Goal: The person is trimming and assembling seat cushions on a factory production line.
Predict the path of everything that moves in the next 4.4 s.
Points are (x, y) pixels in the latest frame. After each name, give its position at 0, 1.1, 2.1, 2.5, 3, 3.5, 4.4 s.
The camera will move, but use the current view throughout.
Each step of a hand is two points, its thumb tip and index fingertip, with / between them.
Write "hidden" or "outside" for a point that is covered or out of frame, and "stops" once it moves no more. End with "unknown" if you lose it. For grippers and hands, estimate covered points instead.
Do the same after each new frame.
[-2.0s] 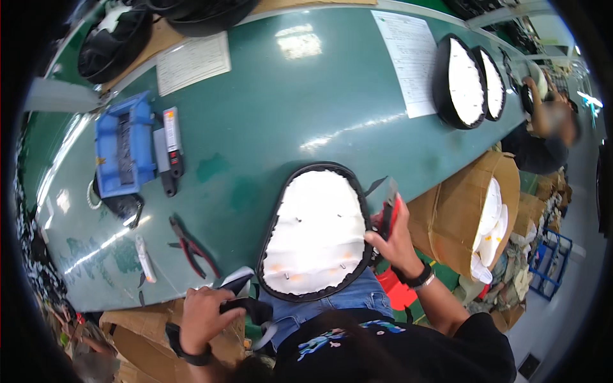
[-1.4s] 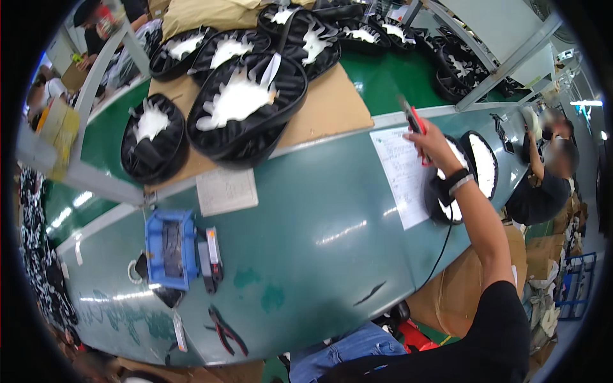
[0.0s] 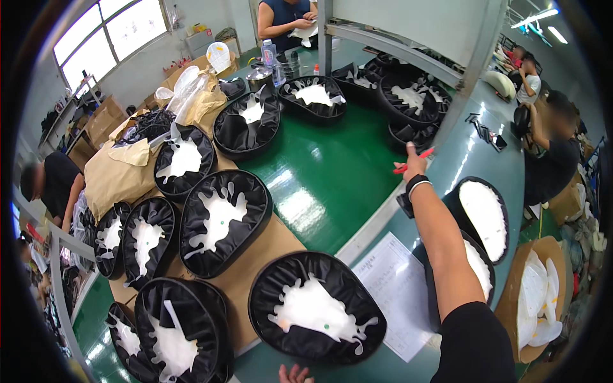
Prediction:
red utility knife: (414, 162) (409, 358) outside (471, 314) outside outside (253, 237)
trimmed black seat cushion with white base: (472, 268) (472, 268) (472, 268) (464, 286) outside outside hidden
black seat cushion with gathered cover: (317, 306) outside hidden hidden hidden hidden hidden
black seat cushion with gathered cover: (414, 134) (347, 327) outside hidden hidden hidden hidden
black seat cushion with gathered cover: (412, 98) (371, 264) (390, 342) (368, 305) (411, 375) outside hidden
left hand: (306, 377)/(282, 366) outside outside (346, 330)/(321, 322) outside/(358, 376) outside (300, 379)/(276, 378)
right hand: (409, 141)/(412, 152) (393, 367)/(398, 344) outside (471, 306)/(468, 302) outside outside (237, 242)/(243, 232)

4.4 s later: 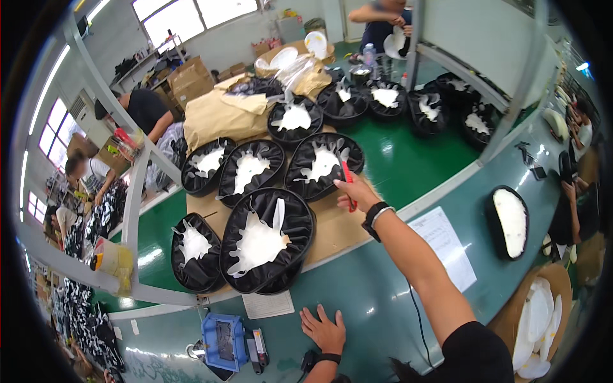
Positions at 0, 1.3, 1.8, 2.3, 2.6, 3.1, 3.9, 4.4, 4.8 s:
red utility knife: (348, 180) (385, 362) (372, 372) (386, 371) (398, 371) outside (388, 366) (387, 380) outside
black seat cushion with green dot: (324, 165) outside outside outside outside outside outside outside outside
left hand: (338, 311)/(319, 306) outside (355, 373)/(350, 378) (360, 377)/(355, 377) outside (349, 381)/outside (341, 379)/(334, 379) (365, 379)/(354, 375) outside
right hand: (336, 180)/(340, 176) (380, 370)/(390, 361) (380, 380)/(366, 370) (397, 374)/(375, 369) (410, 375)/(387, 371) outside/(399, 374) (399, 370)/(389, 357) outside/(388, 373) outside

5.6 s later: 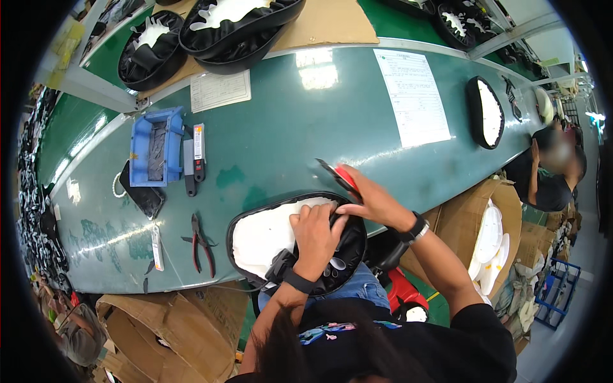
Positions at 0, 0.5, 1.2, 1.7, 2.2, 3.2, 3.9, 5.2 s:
red utility knife: (343, 179) (370, 222) (363, 223) (357, 252) (331, 181) (368, 255) (394, 119) (378, 207)
black seat cushion with green dot: (297, 243) (299, 241) (289, 234) (275, 233) (291, 234) (297, 223) hidden hidden
black seat cushion with green dot: hidden hidden hidden hidden hidden hidden outside (329, 190)
black and white fabric offcut: hidden hidden hidden hidden hidden (212, 264) (176, 319) hidden
left hand: (340, 216)/(332, 210) (326, 218)/(314, 225) (342, 217)/(335, 217) (327, 202)/(309, 204) (289, 202)/(285, 204) (156, 269)/(158, 262) (168, 333)/(171, 326) (254, 197)/(253, 189)
right hand: (343, 209)/(340, 167) (372, 232)/(360, 209) (372, 237)/(367, 210) (358, 265)/(361, 236) (348, 190)/(322, 175) (356, 268)/(371, 239) (389, 119)/(393, 108) (375, 216)/(379, 200)

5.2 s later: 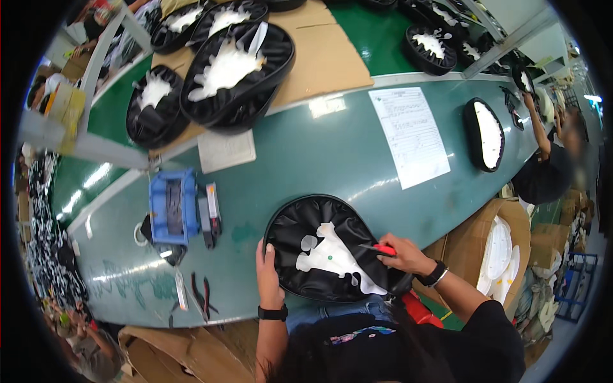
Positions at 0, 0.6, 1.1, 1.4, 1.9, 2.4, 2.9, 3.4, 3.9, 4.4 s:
red utility knife: (381, 250) (353, 262) (352, 268) (350, 265) (370, 270) (354, 265) (348, 257) (342, 269) (336, 266) (350, 319)
black seat cushion with green dot: (330, 251) (308, 293) (301, 293) (301, 293) (296, 294) (287, 287) (288, 294) (291, 287) (288, 287) (260, 284)
left hand: (267, 250)/(267, 241) (317, 263)/(307, 265) (318, 269)/(313, 272) (328, 273)/(319, 268) (335, 281)/(319, 280) (337, 259)/(328, 260) (292, 258)/(286, 262) (307, 245)/(295, 253) (297, 257)/(282, 258) (184, 261)/(191, 264)
right hand: (378, 258)/(381, 243) (357, 275)/(354, 254) (366, 277)/(342, 261) (360, 275)/(338, 257) (380, 283)/(364, 265) (362, 281)/(357, 257) (359, 263)/(344, 243) (347, 288)/(346, 259) (345, 282)/(338, 255) (350, 333)/(354, 310)

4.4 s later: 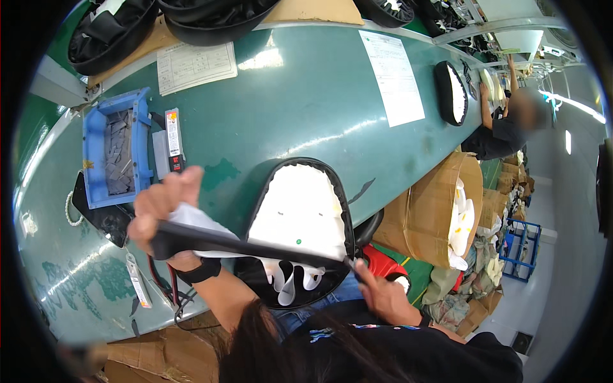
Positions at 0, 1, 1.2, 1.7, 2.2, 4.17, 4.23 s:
red utility knife: (357, 270) (358, 214) (357, 226) (348, 180) (356, 188) (345, 161) (366, 172)
black seat cushion with green dot: (297, 233) (285, 244) (293, 246) (280, 218) (292, 205) (331, 235) (328, 234)
left hand: (147, 224)/(154, 230) (338, 224)/(324, 229) (335, 230)/(318, 241) (335, 176)/(321, 179) (261, 181)/(242, 186) (357, 224)/(343, 226) (357, 227)/(344, 234)
right hand: (360, 286)/(362, 258) (368, 222)/(359, 196) (361, 243)/(352, 218) (356, 194)/(349, 165) (367, 204)/(358, 177) (342, 183)/(347, 144) (365, 191)/(366, 155)

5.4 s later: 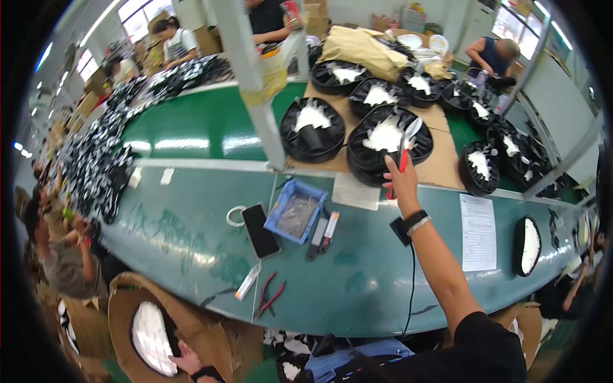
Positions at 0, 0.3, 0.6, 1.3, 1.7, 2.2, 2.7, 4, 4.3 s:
red utility knife: (399, 165) (408, 158) (432, 260) (419, 310) (422, 323) (427, 331) (414, 337) (416, 326) (408, 356)
black seat cushion with white fabric tab: (389, 139) (401, 133) (387, 243) (374, 317) (376, 316) (379, 316) (379, 308) (394, 295) (385, 308)
left hand: (170, 350)/(173, 343) (206, 296)/(214, 298) (312, 276)/(318, 267) (397, 306)/(389, 308) (395, 312)/(388, 315) (399, 324)/(387, 320) (416, 299)/(405, 301) (400, 274)/(380, 269) (267, 254)/(280, 258)
right hand: (383, 159)/(391, 152) (399, 157)/(401, 156) (419, 268)/(421, 265) (422, 322)/(424, 301) (427, 333)/(416, 315) (427, 342)/(420, 323) (413, 350)/(420, 329) (415, 339)/(423, 316) (401, 368)/(409, 349)

